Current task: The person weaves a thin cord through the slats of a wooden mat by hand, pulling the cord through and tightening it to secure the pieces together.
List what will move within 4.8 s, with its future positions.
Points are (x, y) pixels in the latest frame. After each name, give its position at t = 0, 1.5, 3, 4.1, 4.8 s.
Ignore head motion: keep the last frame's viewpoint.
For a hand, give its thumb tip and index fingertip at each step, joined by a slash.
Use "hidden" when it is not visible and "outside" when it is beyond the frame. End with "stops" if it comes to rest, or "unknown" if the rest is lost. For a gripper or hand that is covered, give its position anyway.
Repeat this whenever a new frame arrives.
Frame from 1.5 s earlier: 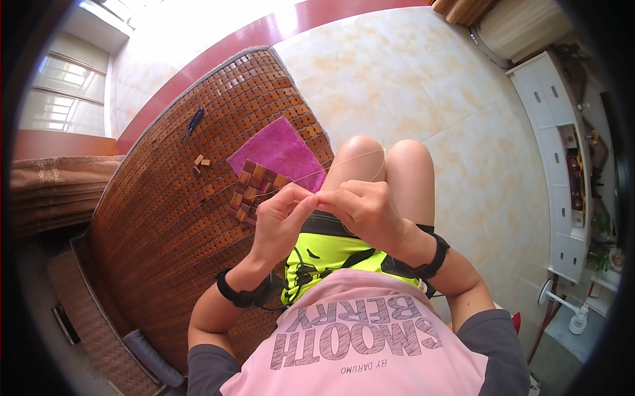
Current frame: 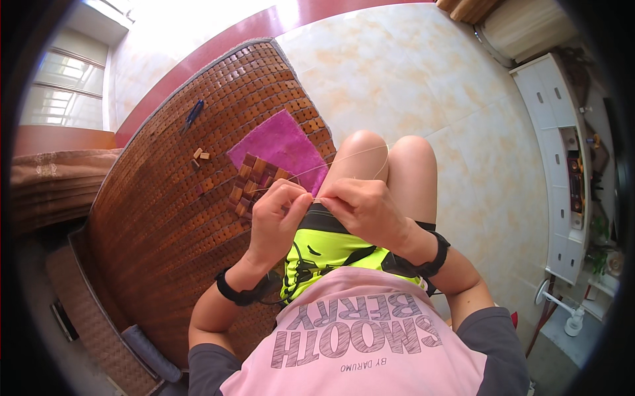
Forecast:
left hand: (308, 199)/(305, 200) (316, 203)/(319, 197) stops
right hand: (323, 202)/(327, 197) (315, 202)/(334, 205) (319, 202)/(320, 200) (309, 210)/(308, 176) (322, 199)/(317, 188)

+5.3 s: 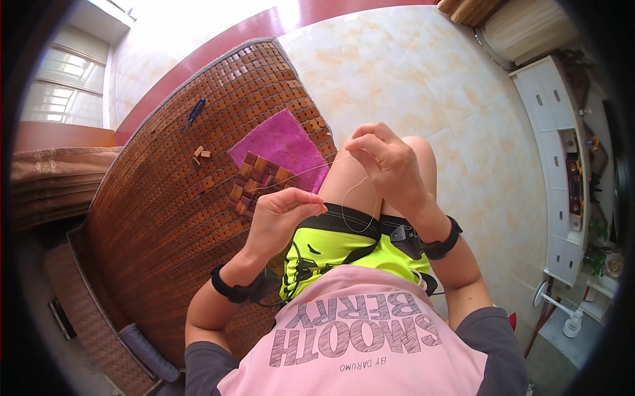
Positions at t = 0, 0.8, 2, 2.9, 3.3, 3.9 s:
thin beige cord: (353, 185) (347, 170) (381, 151) (406, 155) (392, 159) (382, 144)
small metal needle: (325, 208) (316, 193) hidden (318, 213) hidden hidden
left hand: (316, 206)/(320, 201) (310, 198)/(312, 193) (321, 213)/(324, 216) (306, 211)/(311, 214) (310, 206)/(316, 203) (320, 203)/(323, 196)
right hand: (356, 148)/(352, 142) (344, 169)/(350, 164) (333, 204)/(329, 196) (413, 395)/(387, 377) (426, 331)/(413, 330) (327, 200)/(337, 201)

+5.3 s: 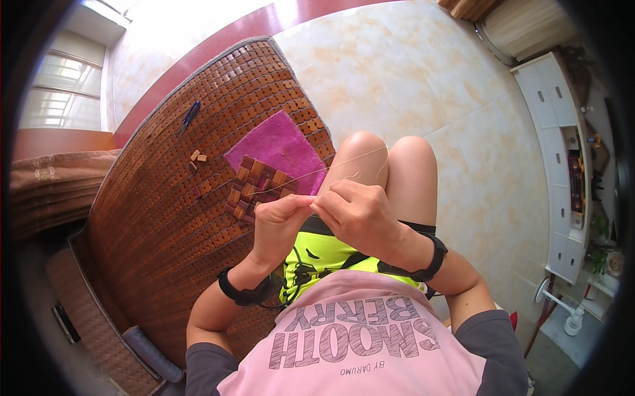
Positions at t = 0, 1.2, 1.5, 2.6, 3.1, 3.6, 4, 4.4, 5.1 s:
left hand: (313, 207)/(316, 199) (311, 204)/(318, 197) (312, 205)/(319, 199) (313, 199)/(318, 199) (298, 191)/(306, 190) (308, 191)/(310, 198) (302, 194)/(304, 202) (308, 205)/(304, 182) (314, 210)/(316, 204)
right hand: (319, 207)/(336, 210) (320, 200)/(316, 189) (318, 202)/(319, 195) (321, 187)/(323, 180) (329, 186)/(329, 181) (320, 198)/(324, 193) (327, 197)/(332, 195) (321, 208)/(330, 204) (314, 209)/(332, 210)

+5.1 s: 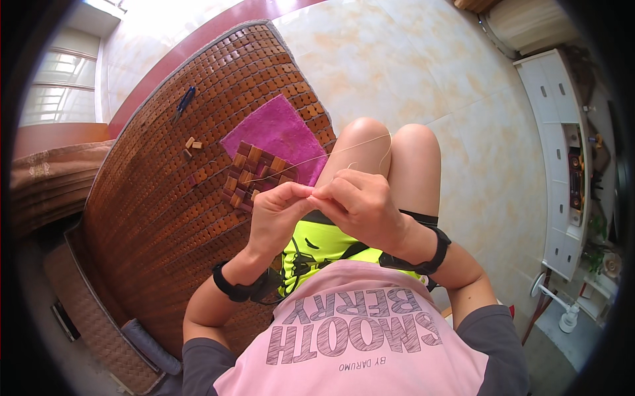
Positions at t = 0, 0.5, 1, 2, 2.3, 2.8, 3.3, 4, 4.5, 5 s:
left hand: (314, 199)/(317, 193) (311, 192)/(316, 187) (311, 190)/(314, 183) (310, 191)/(313, 184) (309, 187)/(314, 179) (304, 185)/(293, 167) (305, 186)/(296, 168) (295, 183)/(294, 175) (294, 180)/(301, 182) (288, 180)/(292, 190)
right hand: (315, 198)/(334, 200) (312, 193)/(329, 193) (311, 188)/(331, 192) (307, 194)/(314, 175) (308, 198)/(309, 158) (312, 191)/(307, 153) (310, 192)/(307, 157) (324, 185)/(329, 185) (322, 184)/(328, 184) (328, 188)/(333, 188)

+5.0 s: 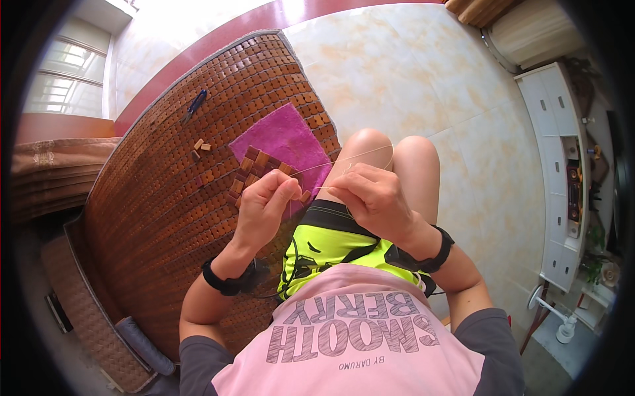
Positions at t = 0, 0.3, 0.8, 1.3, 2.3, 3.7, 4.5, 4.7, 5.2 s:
left hand: (296, 183)/(299, 193) (315, 190)/(318, 195) (310, 190)/(312, 194) (310, 186)/(315, 196) (314, 203)/(315, 196) (312, 203)/(315, 195) (313, 198)/(313, 194) (310, 198)/(311, 189) (308, 194)/(312, 188)
right hand: (334, 191)/(339, 191) (329, 194)/(332, 193) (322, 196)/(330, 193) (329, 195)/(335, 193) (322, 203)/(330, 198) (319, 203)/(333, 206) (318, 201)/(314, 162) stops

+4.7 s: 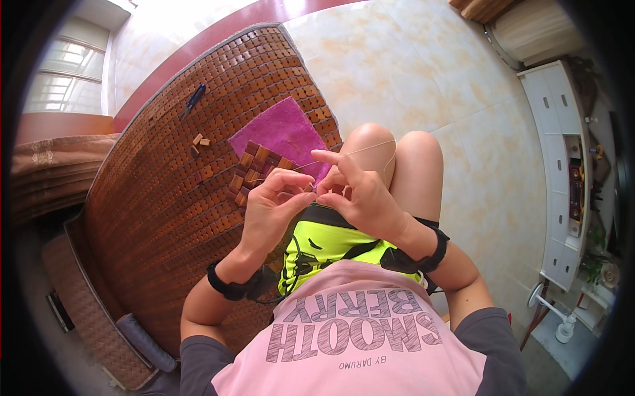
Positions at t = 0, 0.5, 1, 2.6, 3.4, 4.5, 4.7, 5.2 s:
thin beige cord: (392, 142) (392, 142) (393, 142) (394, 145) (394, 152) stops
left hand: (311, 194)/(312, 185) (308, 191)/(313, 184) (296, 186)/(299, 181) (311, 181)/(313, 182) (307, 189)/(307, 198) (306, 194)/(309, 197) (307, 197)/(310, 201) (305, 195)/(312, 191)
right hand: (322, 196)/(317, 153) (322, 198)/(317, 156) (327, 196)/(322, 158) (328, 201)/(320, 167) (326, 203)/(329, 205) (328, 203)/(331, 202) (330, 200)/(334, 200) (330, 205)/(335, 206)

